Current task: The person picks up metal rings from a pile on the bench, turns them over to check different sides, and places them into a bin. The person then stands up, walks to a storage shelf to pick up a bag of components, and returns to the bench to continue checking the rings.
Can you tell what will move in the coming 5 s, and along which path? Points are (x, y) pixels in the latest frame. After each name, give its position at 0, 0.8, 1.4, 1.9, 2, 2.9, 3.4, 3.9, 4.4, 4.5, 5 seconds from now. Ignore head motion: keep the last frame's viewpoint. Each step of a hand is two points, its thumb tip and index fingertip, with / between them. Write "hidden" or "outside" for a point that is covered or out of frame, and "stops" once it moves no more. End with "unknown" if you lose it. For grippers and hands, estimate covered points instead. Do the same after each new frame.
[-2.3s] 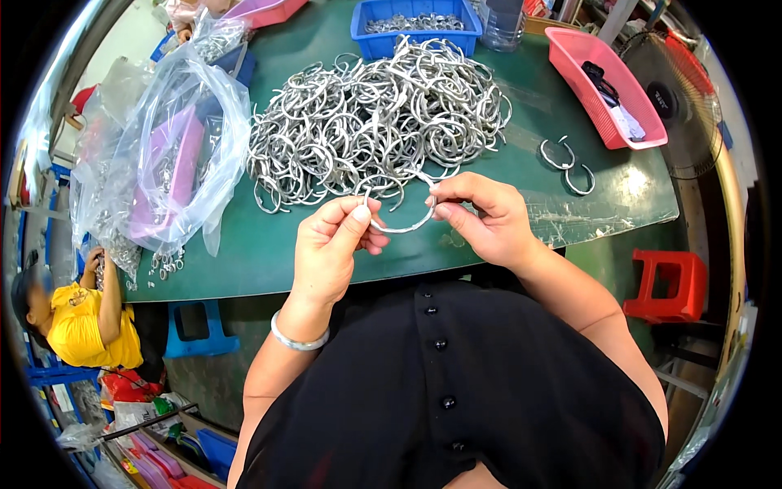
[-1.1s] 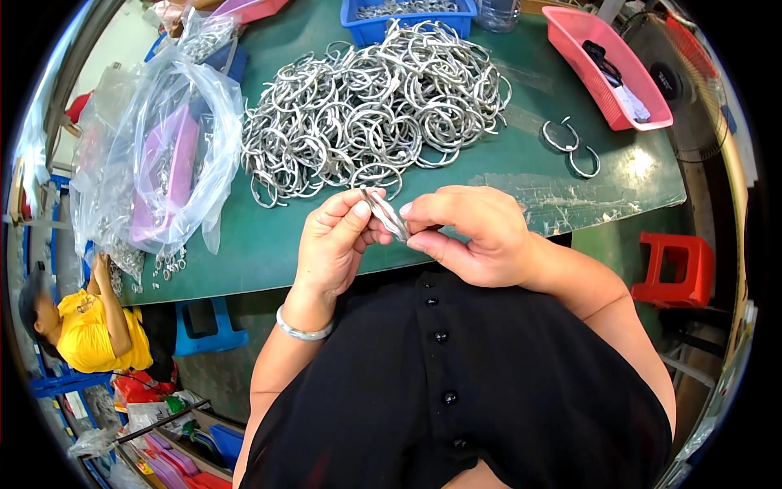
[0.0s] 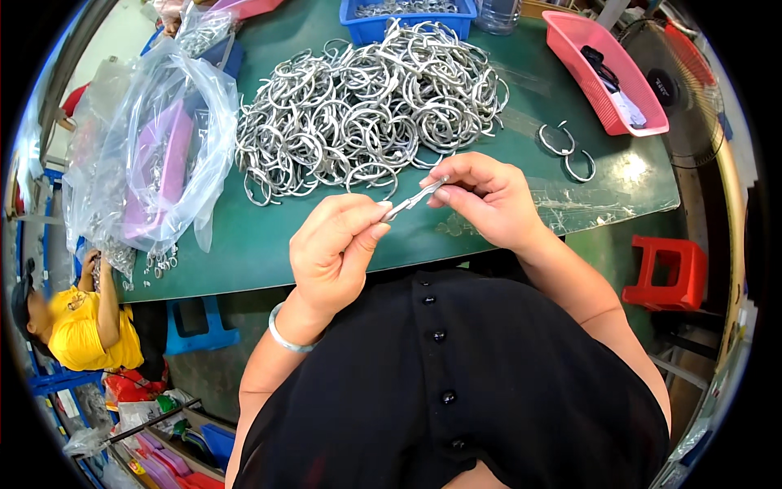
silver open metal ring: (413, 199) (396, 203) hidden hidden hidden hidden hidden hidden hidden hidden hidden
left hand: (381, 223)/(383, 208) (376, 216)/(378, 206) (167, 172)/(160, 167) (313, 200)/(312, 194) (329, 204)/(328, 196) (362, 205)/(375, 194) (371, 217)/(389, 208) (376, 217)/(391, 205) (379, 215)/(387, 201) (377, 214)/(383, 199) (360, 214)/(358, 198)
right hand: (445, 192)/(432, 177) (420, 209)/(409, 205) (421, 120)/(422, 115) (414, 123)/(413, 118) (420, 124)/(418, 119) (405, 199)/(408, 194) (393, 218)/(400, 217) (393, 219)/(402, 218) (399, 211)/(409, 211) (403, 220)/(411, 216) (432, 209)/(432, 198)

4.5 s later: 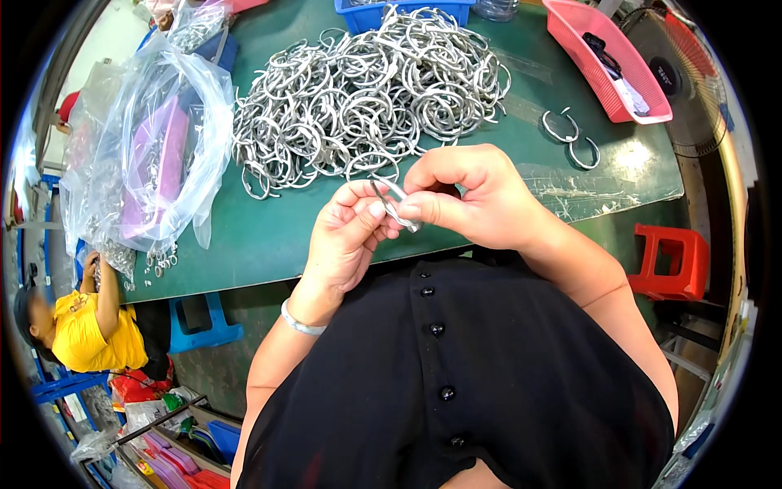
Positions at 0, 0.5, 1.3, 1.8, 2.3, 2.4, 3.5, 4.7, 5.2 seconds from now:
silver open metal ring: (395, 204) (396, 198) (418, 193) (404, 188) (381, 181) (369, 188) (389, 180) (616, 141) (612, 149)
left hand: (379, 204)/(384, 188) (361, 204)/(359, 188) (410, 217)/(401, 185) (370, 190)/(369, 166) (362, 182)/(375, 173) (364, 184)/(377, 175) (368, 189)/(382, 181) (393, 205)/(402, 199) (358, 199)/(363, 194)
right hand: (406, 209)/(415, 205) (436, 198)/(436, 186) (440, 178)/(427, 174) (443, 171)/(433, 170) (414, 188)/(411, 188) (417, 186)/(415, 188) (426, 182)/(423, 190) (623, 147)/(618, 151) (521, 135)/(522, 130)

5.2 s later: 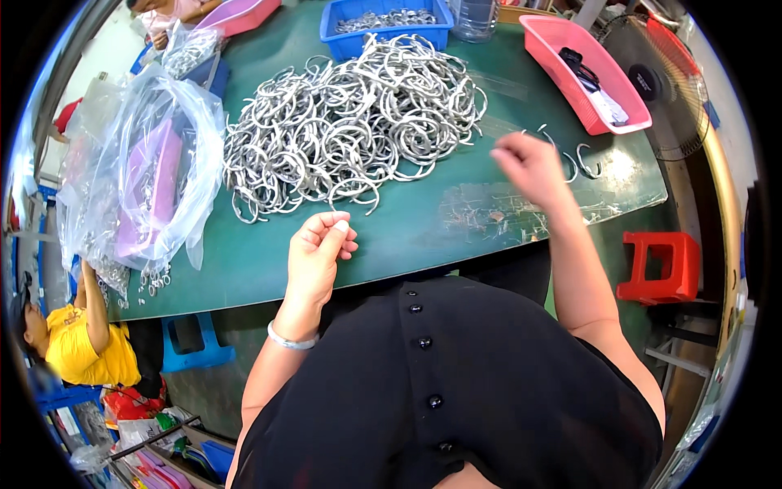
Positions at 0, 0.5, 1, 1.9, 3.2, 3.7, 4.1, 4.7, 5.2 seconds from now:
silver open metal ring: hidden (364, 187) (379, 201) (360, 214) (396, 201) (393, 202) (391, 204) (408, 220) (404, 221)
left hand: (342, 222)/(347, 217) (347, 208)/(348, 214) (352, 204)/(354, 196) (350, 221)/(364, 210) (381, 230)/(380, 212) (383, 212)/(384, 199) (380, 207)/(381, 199) (407, 253)/(409, 241) (392, 244)/(396, 234)
right hand: (499, 156)/(501, 151) (387, 190)/(383, 178) (392, 193)/(387, 184) (376, 230)/(367, 220) (410, 198)/(389, 203) (405, 206)/(387, 217) (403, 214)/(387, 227) (403, 212)/(388, 222) (401, 216)/(393, 232)

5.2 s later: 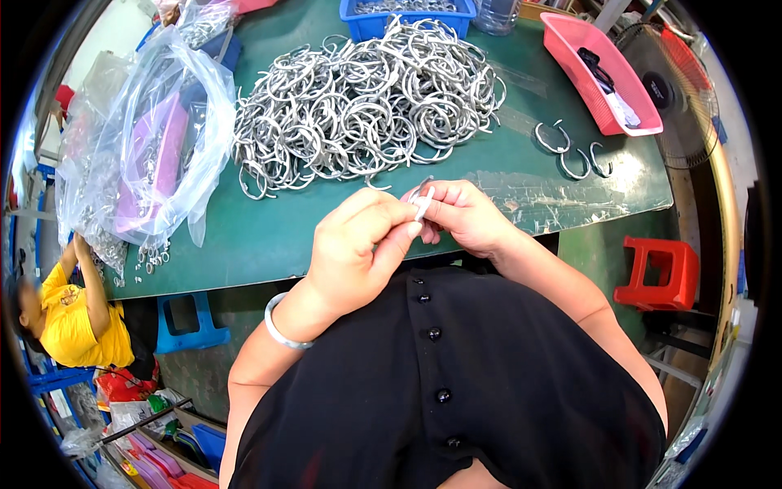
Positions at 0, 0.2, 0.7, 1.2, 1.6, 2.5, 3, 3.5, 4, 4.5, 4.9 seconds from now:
silver open metal ring: (422, 202) (411, 192) (409, 195) (406, 196) (407, 195) (416, 200) (386, 196) (384, 198) (358, 201) hidden hidden
left hand: (411, 224)/(416, 213) (401, 212)/(404, 202) (397, 208)/(402, 196) (397, 201)/(403, 192) (399, 200)/(405, 191) (402, 221)/(408, 213) (356, 186)/(367, 185) (360, 192)/(368, 193) (329, 197)/(336, 194) (162, 180)/(171, 168) (300, 185)/(311, 175)

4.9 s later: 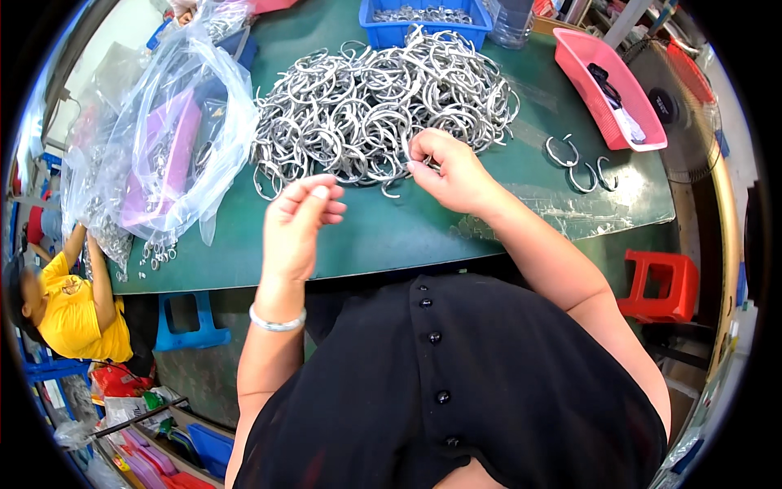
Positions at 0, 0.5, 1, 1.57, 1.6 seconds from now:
silver open metal ring: (415, 153) (429, 164) (419, 173) (412, 172) (413, 171)
left hand: (319, 188)/(330, 179) (391, 191)/(398, 185) (383, 186)/(392, 184) (383, 198)/(391, 194) (383, 198)/(391, 194)

